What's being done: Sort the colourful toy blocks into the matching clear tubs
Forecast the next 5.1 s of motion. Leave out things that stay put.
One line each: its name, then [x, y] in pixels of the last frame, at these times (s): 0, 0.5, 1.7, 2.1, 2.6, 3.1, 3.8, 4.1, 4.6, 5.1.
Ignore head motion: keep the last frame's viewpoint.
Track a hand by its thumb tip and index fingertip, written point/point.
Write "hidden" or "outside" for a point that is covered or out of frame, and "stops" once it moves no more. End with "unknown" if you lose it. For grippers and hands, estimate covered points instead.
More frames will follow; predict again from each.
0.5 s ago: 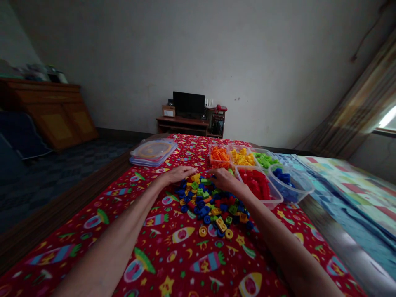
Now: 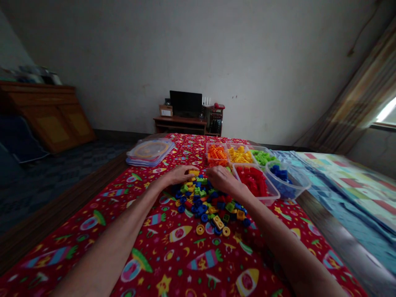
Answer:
bunch of yellow toy blocks: [194, 173] [192, 171] [225, 157] [248, 155] hidden hidden hidden hidden hidden hidden
yellow toy block: hidden hidden hidden hidden hidden [186, 175] [198, 168] [202, 167] hidden hidden
left hand: [195, 175]/[199, 171] [192, 175]/[197, 171] [201, 168]/[196, 176] [192, 178]/[194, 178] [188, 178]/[194, 178] [185, 174]/[189, 174] [196, 170]/[200, 164] [198, 163]/[199, 166] [186, 175]/[182, 179] [195, 181]/[199, 180]
right hand: [211, 177]/[209, 179] [202, 190]/[200, 189] [225, 160]/[229, 167] [248, 159]/[250, 164] [237, 150]/[235, 157] [196, 183]/[195, 187] [198, 172]/[194, 165] [203, 173]/[198, 167] [240, 143]/[238, 140] [213, 170]/[210, 175]

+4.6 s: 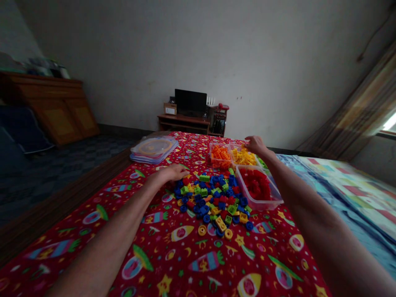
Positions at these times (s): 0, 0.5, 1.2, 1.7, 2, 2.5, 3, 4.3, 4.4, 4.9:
bunch of green toy blocks: [204, 178] [206, 178] [208, 178] [226, 167] hidden hidden hidden hidden [272, 150] hidden
left hand: [189, 174]/[184, 178] [198, 181]/[202, 180] [200, 181]/[203, 184] [195, 178]/[202, 179] [203, 178]/[206, 177] [203, 184]/[201, 185] [197, 193]/[192, 190] [194, 170]/[194, 170] stops
right hand: [245, 144]/[243, 142] [217, 170]/[214, 175] [209, 182]/[210, 181] [224, 170]/[222, 165] [232, 167]/[228, 165] [225, 172]/[222, 174] [219, 176]/[219, 181] unknown

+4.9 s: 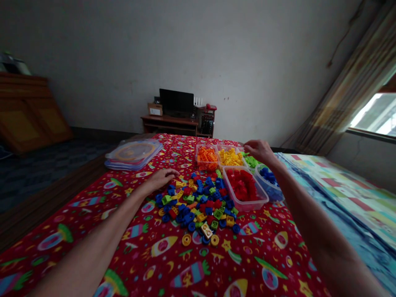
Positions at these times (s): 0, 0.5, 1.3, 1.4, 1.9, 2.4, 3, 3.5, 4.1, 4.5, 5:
pile of mixed colourful toy blocks: [199, 205] [192, 203] [204, 219] stops
bunch of blue toy blocks: hidden hidden [200, 185] [199, 185] [197, 183] [198, 181] [275, 160] hidden hidden hidden hidden
bunch of blue toy blocks: hidden hidden hidden hidden hidden hidden hidden hidden [196, 196] [199, 193] [245, 162]
left hand: [177, 176]/[178, 176] [173, 189]/[176, 179] [189, 187]/[193, 186] [189, 189]/[191, 189] [191, 188]/[189, 184] [195, 182]/[191, 179] [190, 201]/[195, 200] [192, 209]/[193, 205] [195, 202]/[196, 197] [199, 196]/[201, 192] [182, 182]/[182, 183]
right hand: [245, 148]/[241, 150] [198, 238]/[188, 213] [208, 183]/[202, 179] [206, 186]/[200, 181] [199, 188]/[195, 182] [199, 184]/[196, 178] [273, 159]/[271, 156] [230, 171]/[226, 176] [209, 195]/[209, 199] [196, 189]/[196, 197] [244, 163]/[238, 163]

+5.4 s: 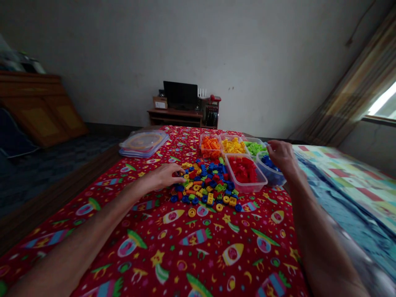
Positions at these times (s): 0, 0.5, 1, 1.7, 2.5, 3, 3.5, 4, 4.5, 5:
bunch of green toy blocks: [186, 177] [186, 178] [186, 180] [197, 173] [257, 143] hidden hidden hidden hidden hidden
bunch of blue toy blocks: hidden hidden hidden hidden hidden [205, 172] [199, 178] [197, 177] [197, 168] [242, 144]
left hand: [184, 180]/[185, 175] [184, 179]/[186, 178] [190, 183]/[192, 183] [201, 179]/[200, 166] [189, 185]/[192, 189] [201, 182]/[204, 173] [195, 181]/[197, 176] [193, 177]/[193, 178] [193, 169]/[193, 170] [192, 168]/[194, 171]
right hand: [268, 147]/[265, 145] [214, 180]/[219, 183] [218, 179]/[215, 179] [200, 187]/[194, 180] [252, 135]/[257, 129] [210, 169]/[207, 165] [206, 181]/[199, 180] [199, 185]/[198, 178] [200, 175]/[195, 166] [241, 147]/[236, 141]

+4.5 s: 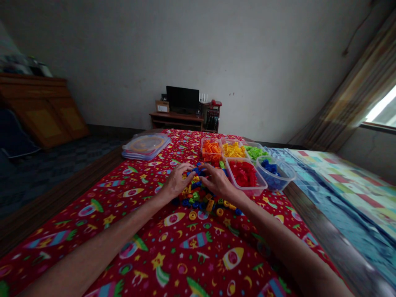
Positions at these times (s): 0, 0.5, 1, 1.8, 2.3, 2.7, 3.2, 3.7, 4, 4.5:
pile of mixed colourful toy blocks: [204, 195] [204, 195] [214, 188] [207, 194] [207, 194] [207, 194] [212, 188] [201, 185] [199, 182] [205, 188]
bunch of blue toy blocks: [198, 171] [242, 148] hidden hidden hidden hidden hidden hidden hidden hidden
bunch of blue toy blocks: hidden hidden hidden [197, 178] [205, 173] [263, 149] hidden hidden hidden hidden
left hand: [195, 172]/[194, 173] [193, 171]/[195, 174] [210, 199]/[216, 194] [193, 180]/[198, 170] [204, 177]/[201, 167] [205, 182]/[210, 179] [205, 196]/[212, 185] [249, 224]/[257, 218] [224, 207]/[226, 203] [194, 177]/[199, 176]
right hand: [201, 178]/[197, 169] [241, 152]/[237, 146] [262, 151]/[260, 147] [220, 183]/[211, 180] [204, 184]/[197, 175] [261, 151]/[259, 146] [244, 155]/[241, 151] [241, 156]/[238, 156] [231, 165]/[229, 169] [220, 185]/[215, 188]

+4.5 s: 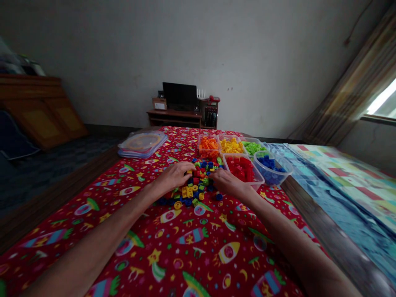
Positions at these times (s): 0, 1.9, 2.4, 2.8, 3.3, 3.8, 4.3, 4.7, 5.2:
bunch of blue toy blocks: hidden [210, 172] [204, 167] [242, 149] hidden hidden hidden hidden hidden
right hand: [217, 181]/[212, 184] [212, 172]/[212, 175] [204, 174]/[202, 175] [239, 151]/[237, 153] [244, 150]/[241, 153] [209, 183]/[205, 184] [212, 174]/[209, 173] [214, 174]/[210, 178] [211, 184]/[211, 188]

